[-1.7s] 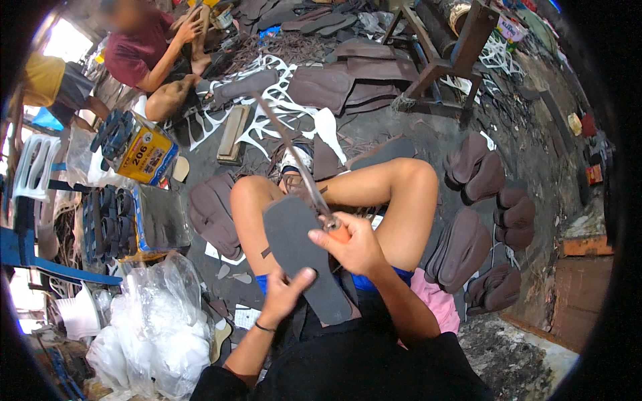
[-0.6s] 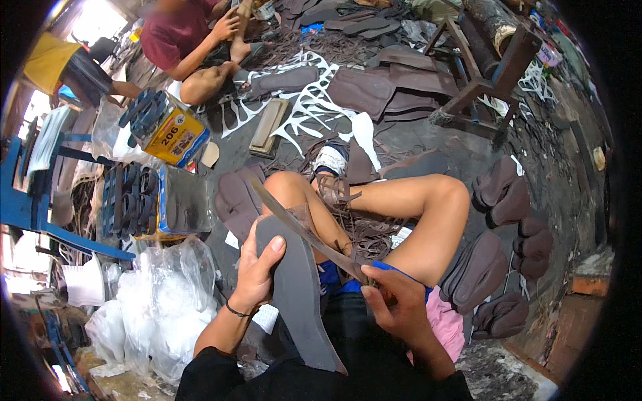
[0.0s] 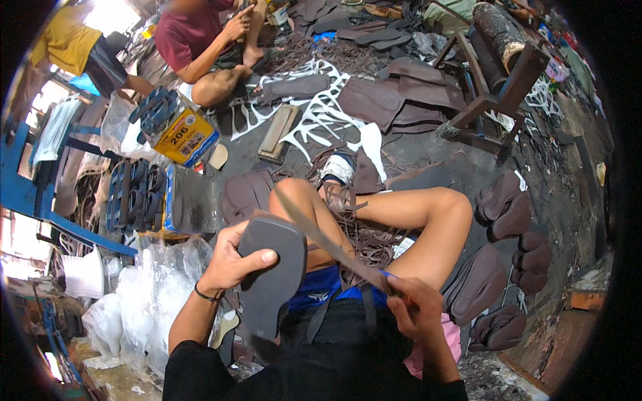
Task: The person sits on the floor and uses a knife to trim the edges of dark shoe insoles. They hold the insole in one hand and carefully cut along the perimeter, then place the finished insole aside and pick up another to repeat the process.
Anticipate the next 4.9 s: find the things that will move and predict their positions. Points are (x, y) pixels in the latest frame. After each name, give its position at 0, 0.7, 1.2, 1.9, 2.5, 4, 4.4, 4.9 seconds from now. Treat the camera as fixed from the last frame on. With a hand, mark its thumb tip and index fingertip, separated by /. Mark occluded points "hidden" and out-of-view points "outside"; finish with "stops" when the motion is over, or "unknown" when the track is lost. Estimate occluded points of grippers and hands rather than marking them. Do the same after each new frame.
long knife with orange handle: (346, 260) (354, 335) (392, 304) (394, 282) (375, 283) (320, 200) (335, 204) (326, 177)
dark grey and brown insole: (271, 279) (290, 344) (301, 304) (335, 218) (327, 233) (315, 246) (319, 246) (322, 267)
left hand: (275, 258)/(277, 232) (306, 341)/(317, 319) (289, 282)/(287, 265) (340, 229)/(356, 221) (332, 253)/(345, 246) (312, 277)/(329, 271) (315, 282)/(329, 273) (309, 225)/(310, 210)
right hand: (388, 300)/(393, 281) (395, 356)/(395, 339) (402, 307)/(399, 289) (409, 328)/(418, 314) (394, 319)/(400, 303) (341, 226)/(346, 214) (347, 213)/(349, 204) (334, 243)/(342, 222)

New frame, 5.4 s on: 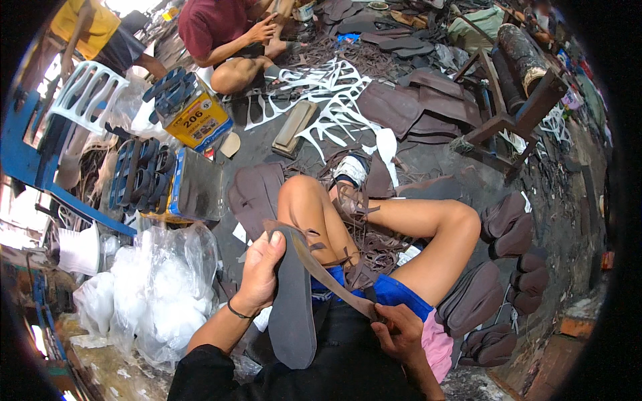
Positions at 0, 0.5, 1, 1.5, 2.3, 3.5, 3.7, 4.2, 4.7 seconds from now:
long knife with orange handle: (341, 291) (365, 295) (367, 291) (390, 225) (374, 293) (324, 258) (349, 240) (376, 235) (463, 245)
dark grey and brown insole: (293, 298) (307, 317) (326, 332) (342, 255) (331, 236) (322, 216) (330, 219) (302, 201) (419, 210)
left hand: (274, 231)/(292, 237) (314, 271)/(329, 267) (367, 311)/(372, 293) (362, 305)/(374, 302) (343, 256)/(349, 253) (317, 230)/(353, 227) (315, 226)/(351, 218) (285, 201)/(306, 194) (367, 195)/(371, 191)
right hand: (373, 324)/(379, 306) (406, 327)/(414, 305) (411, 316)/(413, 284) (408, 279)/(402, 253) (391, 329)/(398, 317) (339, 283)/(346, 263) (349, 265)/(353, 245) (369, 274)/(375, 271) (428, 267)/(435, 256)

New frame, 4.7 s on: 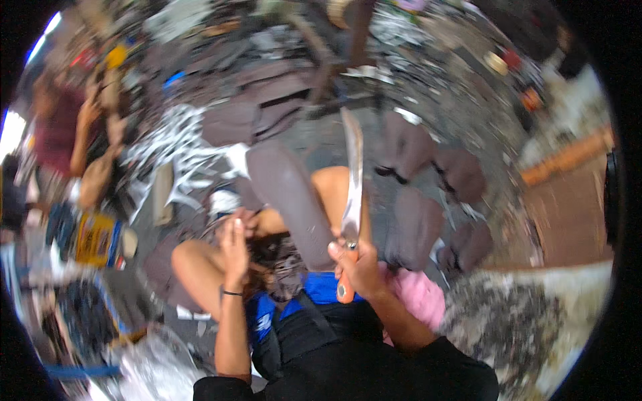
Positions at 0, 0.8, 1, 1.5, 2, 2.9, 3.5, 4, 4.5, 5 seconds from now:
long knife with orange handle: (352, 206) (450, 264) (448, 235) (363, 174) (274, 262) (225, 270) (304, 328) (273, 333) (262, 296) (317, 263)
dark grey and brown insole: (293, 203) (429, 234) stops
dark grey and brown insole: (323, 160) (315, 172) (309, 172) (221, 160) (213, 296) (234, 336) (246, 364) (274, 376) (267, 364) (223, 250)
left hand: (240, 222)/(245, 214) (299, 194)/(293, 172) (289, 182)/(286, 173) (250, 184)/(257, 178) (165, 267)/(167, 252) (206, 304)/(199, 277) (250, 343)/(242, 316) (292, 362)/(292, 336) (289, 349)/(284, 325) (243, 259)/(250, 246)
right hand: (330, 248)/(334, 232) (437, 273)/(439, 271) (428, 261)/(433, 258) (342, 215)/(340, 208) (303, 307)/(298, 289) (270, 288)/(259, 269) (350, 333)/(340, 317) (318, 339)/(305, 325) (287, 298)/(276, 288) (352, 296)/(353, 278)

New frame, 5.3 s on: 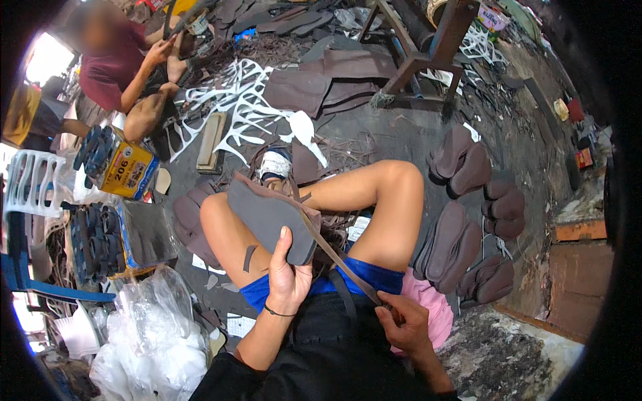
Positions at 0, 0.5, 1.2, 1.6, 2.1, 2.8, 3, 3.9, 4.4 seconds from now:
long knife with orange handle: (351, 275) (316, 269) (287, 252) (262, 205) (276, 172) (294, 284) (292, 282) (283, 194) (323, 236)
dark grey and brown insole: (273, 219) (270, 243) (263, 252) (264, 253) (284, 268) (244, 314) (250, 318) (275, 231) (253, 213)
left hand: (284, 232)/(292, 218) (284, 273)/(288, 259) (269, 283)/(283, 277) (269, 285)/(283, 276) (292, 292)/(287, 265) (213, 269)/(231, 259) (230, 280)/(244, 266) (270, 242)/(253, 231) (248, 196)/(271, 181)
right hand: (378, 311)/(383, 296) (342, 295)/(344, 282) (313, 274)/(316, 260) (284, 226)/(291, 222) (270, 220)/(274, 215) (334, 303)/(335, 285) (340, 306)/(341, 284) (332, 243)/(315, 218) (347, 272)/(357, 254)

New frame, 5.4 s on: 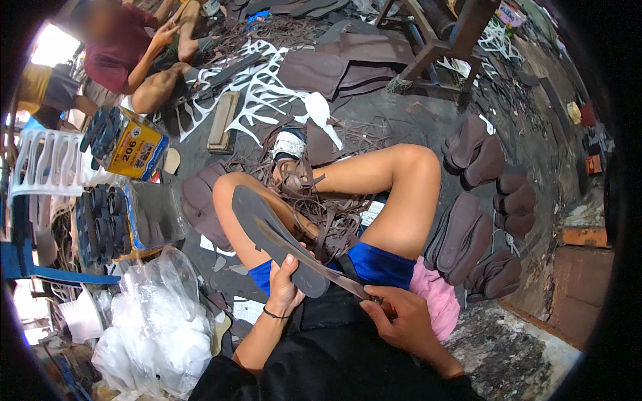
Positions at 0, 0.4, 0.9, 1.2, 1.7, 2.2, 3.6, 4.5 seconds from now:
long knife with orange handle: (333, 278) (317, 240) (279, 236) (330, 205) (412, 186) (475, 242) (414, 119) (234, 135)
dark grey and brown insole: (278, 241) (278, 235) (282, 184) (250, 177) (344, 156) (456, 224) (471, 227) hidden
left hand: (291, 256)/(299, 244) (305, 254)/(303, 235) (272, 202)/(301, 178) (220, 188)/(266, 159) (272, 174)/(312, 158) (277, 172)/(289, 165) (289, 169)/(287, 163) (289, 158)/(285, 155)
right hand: (356, 302)/(363, 288) (324, 273)/(331, 251) (307, 270)/(314, 254) (329, 260)/(333, 245) (378, 225)/(383, 210) (450, 251)/(466, 254) (423, 131)/(417, 132) (235, 134)/(242, 140)

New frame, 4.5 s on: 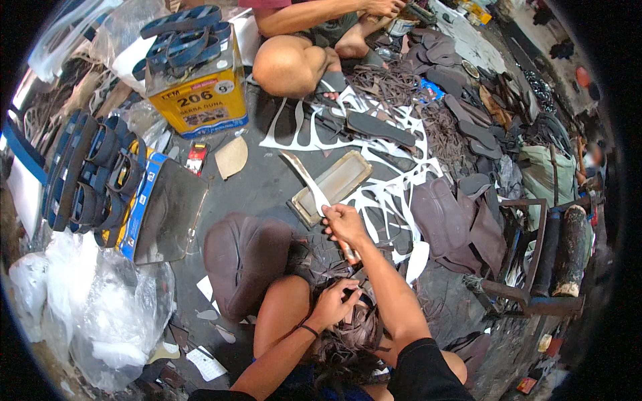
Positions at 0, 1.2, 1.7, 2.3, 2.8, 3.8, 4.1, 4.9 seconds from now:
long knife with orange handle: (323, 206) (358, 168) (348, 210) (390, 215) (348, 182) (475, 232) (497, 228) (496, 364)
brown sheet with two uncut insoles: (483, 231) (483, 231) (483, 231) (483, 231) (483, 231) (484, 232) (492, 210) (418, 378)
left hand: (359, 291)/(355, 281) (366, 298)/(360, 286) (366, 297)/(359, 284) (367, 298)/(360, 283) (366, 299)/(359, 286) (344, 286)/(340, 278) (347, 288)/(342, 279) outside/(385, 382)
right hand: (325, 208)/(325, 218) (364, 195)/(364, 177) (357, 228)/(350, 224) (395, 223)/(395, 227) (362, 206)/(357, 187) (471, 243)/(478, 240) (493, 239)/(499, 239) (469, 382)/(468, 367)

